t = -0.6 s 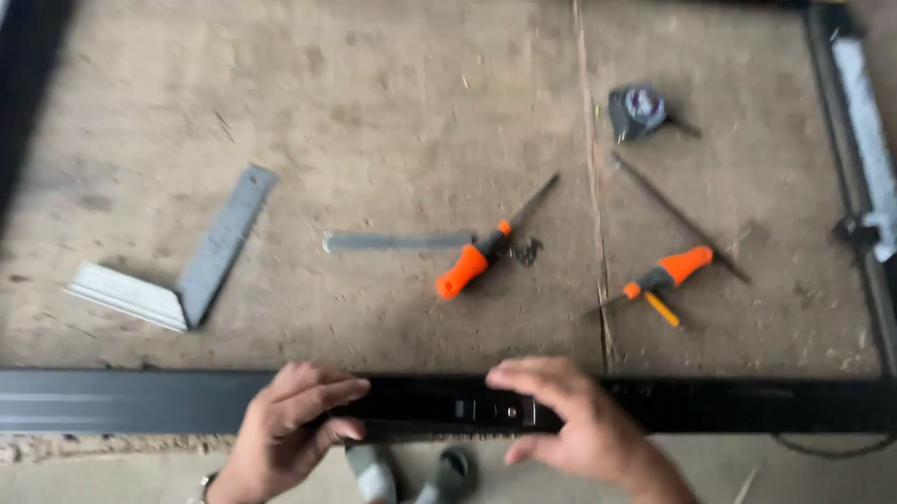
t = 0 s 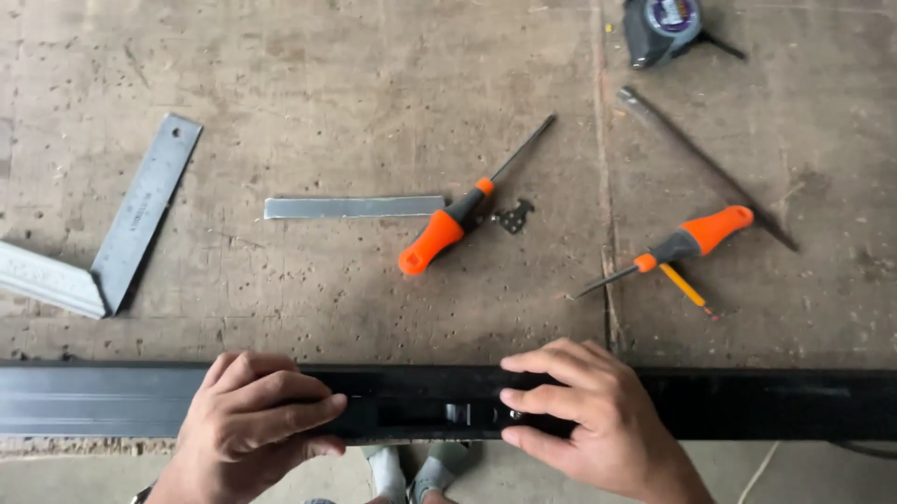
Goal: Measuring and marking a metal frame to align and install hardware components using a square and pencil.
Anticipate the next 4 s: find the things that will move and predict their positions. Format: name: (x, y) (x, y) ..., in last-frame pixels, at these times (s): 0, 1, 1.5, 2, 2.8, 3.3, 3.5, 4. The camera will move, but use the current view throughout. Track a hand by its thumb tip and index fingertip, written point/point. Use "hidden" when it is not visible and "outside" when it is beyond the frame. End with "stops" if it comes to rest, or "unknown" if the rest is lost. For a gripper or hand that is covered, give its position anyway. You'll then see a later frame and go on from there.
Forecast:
black flush latch handle: (428, 413) (460, 359) (446, 360) (352, 472) (400, 443) (409, 416) (402, 418) (396, 417)
left hand: (345, 455)/(343, 407) (334, 484)/(296, 436) (330, 450)/(303, 431) (305, 457)/(298, 438) (289, 485)/(301, 454) (301, 439)/(296, 427) (292, 451)/(293, 424) (292, 440)/(289, 423)
right hand: (503, 433)/(511, 408) (546, 326)/(556, 284) (553, 360)/(528, 307) unknown

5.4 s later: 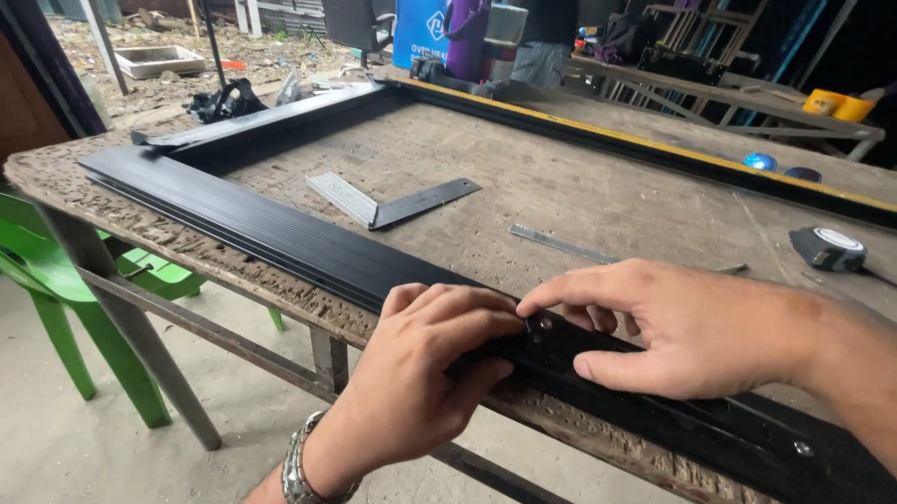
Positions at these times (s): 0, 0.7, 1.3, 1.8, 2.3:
black flush latch handle: (656, 384) (626, 358) (597, 355) (582, 343) (608, 342)
left hand: (508, 364)/(522, 329) (509, 359)/(533, 330) (524, 337)/(532, 333) (487, 343)/(502, 318) (506, 332)/(522, 329)
right hand: (580, 362)/(513, 303) (579, 365)/(536, 316) (590, 363)/(553, 323) (602, 361)/(574, 324) (597, 368)/(560, 318)

